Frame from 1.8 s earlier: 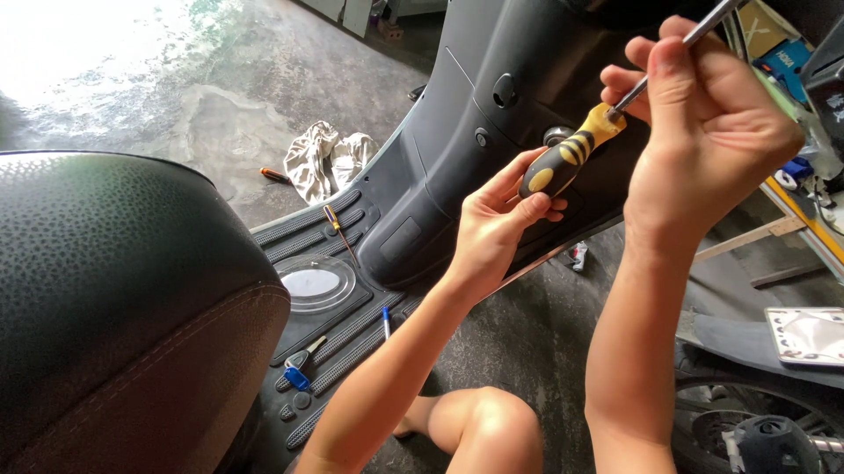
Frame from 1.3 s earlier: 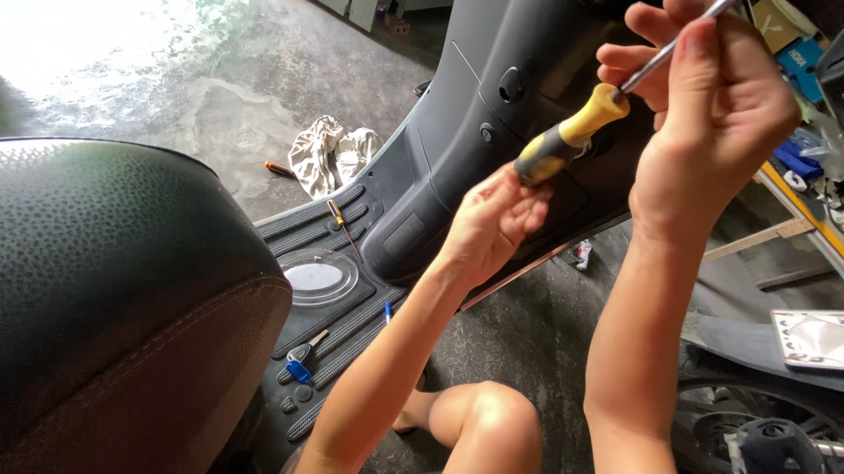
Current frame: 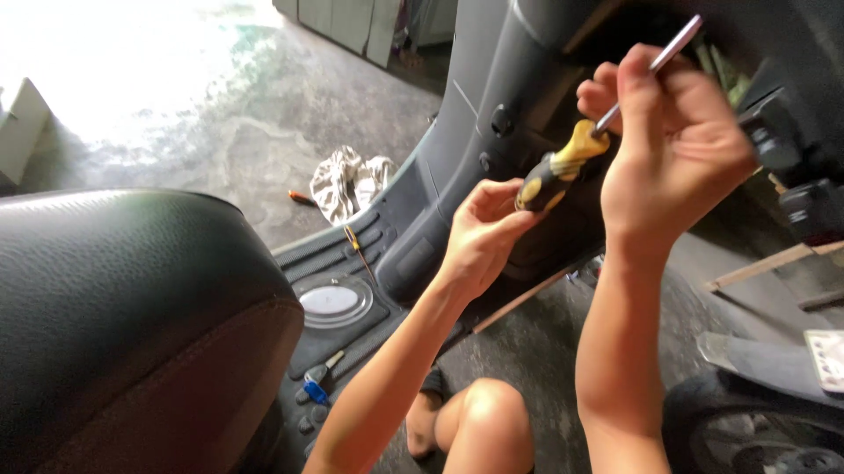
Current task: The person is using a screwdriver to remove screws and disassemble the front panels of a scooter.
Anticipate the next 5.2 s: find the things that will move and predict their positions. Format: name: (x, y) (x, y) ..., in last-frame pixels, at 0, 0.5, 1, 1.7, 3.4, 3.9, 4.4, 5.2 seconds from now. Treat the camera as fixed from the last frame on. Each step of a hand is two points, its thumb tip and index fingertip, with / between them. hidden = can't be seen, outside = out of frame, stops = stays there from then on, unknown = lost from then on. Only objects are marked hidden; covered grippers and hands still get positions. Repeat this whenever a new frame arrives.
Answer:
yellow and black screwdriver: (595, 134) (582, 131) (562, 148) (563, 148) (601, 125) (595, 124) (587, 130) (582, 136)
left hand: (511, 205)/(517, 195) (529, 207)/(520, 191) (519, 209)/(531, 195) (497, 197)/(531, 196) (532, 177)/(560, 153) (552, 185)/(548, 144) (561, 182)/(556, 150) (563, 144)/(590, 165)
right hand: (642, 57)/(636, 54) (616, 77)/(617, 61) (591, 98)/(584, 85) (601, 86)/(576, 73) (749, 172)/outside (745, 187)/(834, 154) (727, 188)/(811, 167) (709, 126)/(761, 147)

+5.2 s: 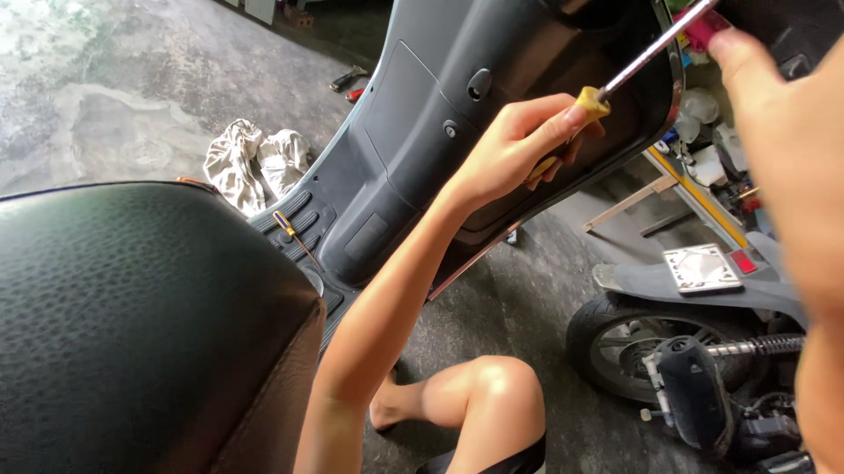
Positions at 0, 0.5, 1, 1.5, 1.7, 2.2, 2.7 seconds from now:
yellow and black screwdriver: (595, 101) (607, 112) (617, 118) (479, 338) (386, 443) outside outside
left hand: (578, 112)/(598, 136) (589, 138)/(607, 127) (598, 141)/(597, 115) (470, 362)/(481, 344) (383, 468)/(394, 435) outside outside
right hand: (739, 83)/(782, 104) (763, 98)/(790, 107) unknown

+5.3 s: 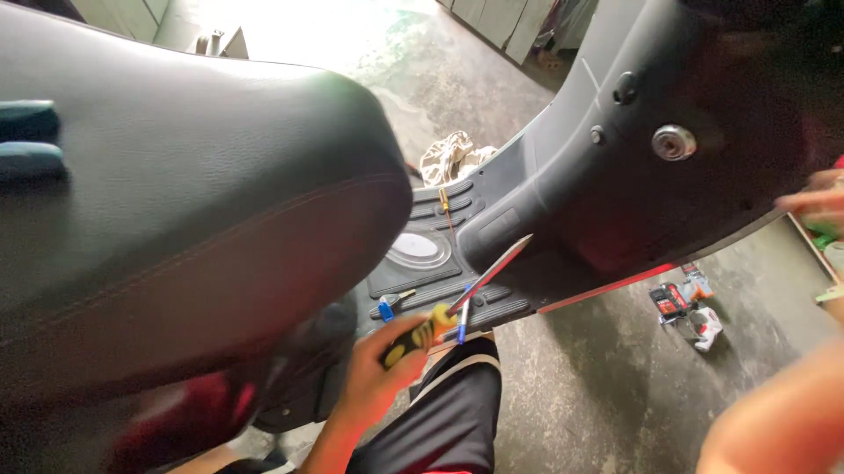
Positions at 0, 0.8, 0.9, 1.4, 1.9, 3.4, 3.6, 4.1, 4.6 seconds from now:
yellow and black screwdriver: (447, 313) (554, 279) (553, 279) (552, 273) (570, 248) (614, 68) (621, 62) (630, 52) (635, 53)
left hand: (421, 358)/(428, 322) (535, 337)/(523, 296) (536, 338)/(521, 297) (533, 333)/(519, 291) (534, 290)/(544, 259) (583, 98)/(604, 112) (585, 93)/(607, 98) (601, 97)/(607, 62) (606, 107)/(604, 70)

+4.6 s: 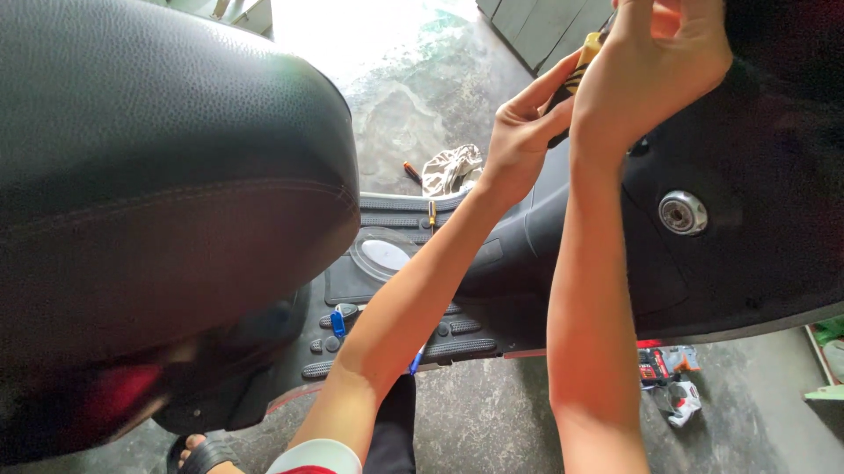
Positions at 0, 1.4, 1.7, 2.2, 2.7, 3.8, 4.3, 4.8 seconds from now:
yellow and black screwdriver: (596, 42) (606, 33) (599, 29) (612, 11) (608, 9) (610, 19) (609, 12) (612, 2)
left hand: (567, 100)/(575, 59) (513, 105)/(563, 115) (564, 126)/(551, 102) (552, 90)/(583, 86) (557, 95)/(563, 69) (550, 93)/(589, 101) (530, 93)/(574, 102) (533, 79)/(573, 89)

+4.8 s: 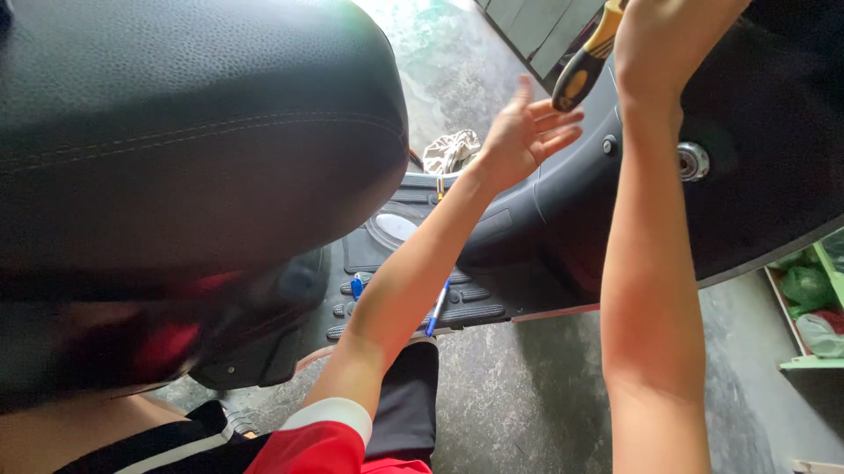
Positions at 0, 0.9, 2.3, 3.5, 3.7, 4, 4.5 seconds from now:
yellow and black screwdriver: (615, 9) (621, 32) (615, 42) (589, 28) stops
left hand: (536, 80)/(573, 91) (572, 100)/(580, 86) (570, 59)/(588, 57) (551, 69)/(568, 53) stops
right hand: outside/(671, 1) outside outside outside outside outside outside

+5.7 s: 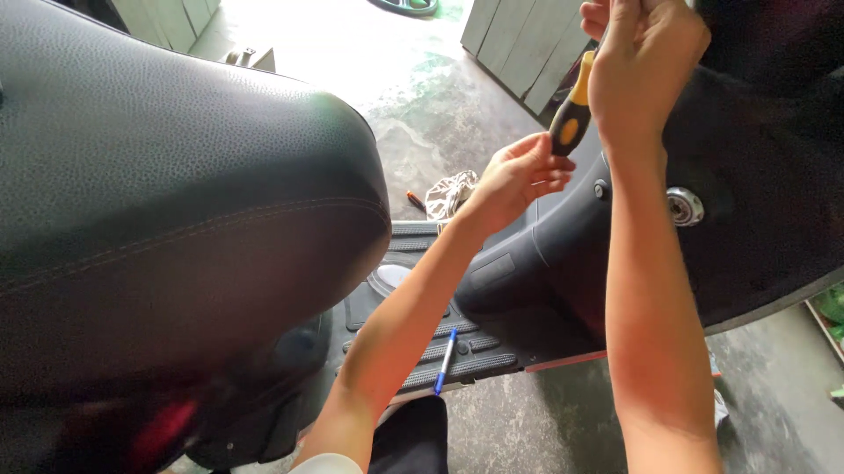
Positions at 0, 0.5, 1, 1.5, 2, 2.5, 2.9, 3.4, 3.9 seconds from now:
yellow and black screwdriver: (589, 61) (582, 88) (586, 61) (599, 56) (601, 38) (621, 50) (615, 51) (602, 57) (619, 55)
left hand: (546, 131)/(563, 136) (535, 136)/(559, 146) (542, 135)/(544, 136) (552, 145)/(555, 132) (569, 135)/(561, 121) (575, 130)/(579, 127) (558, 114)/(592, 142) (568, 122)/(568, 131) (581, 114)/(602, 114)
right hand: outside/(597, 3) outside/(591, 14) outside/(605, 15) outside/(630, 0) unknown

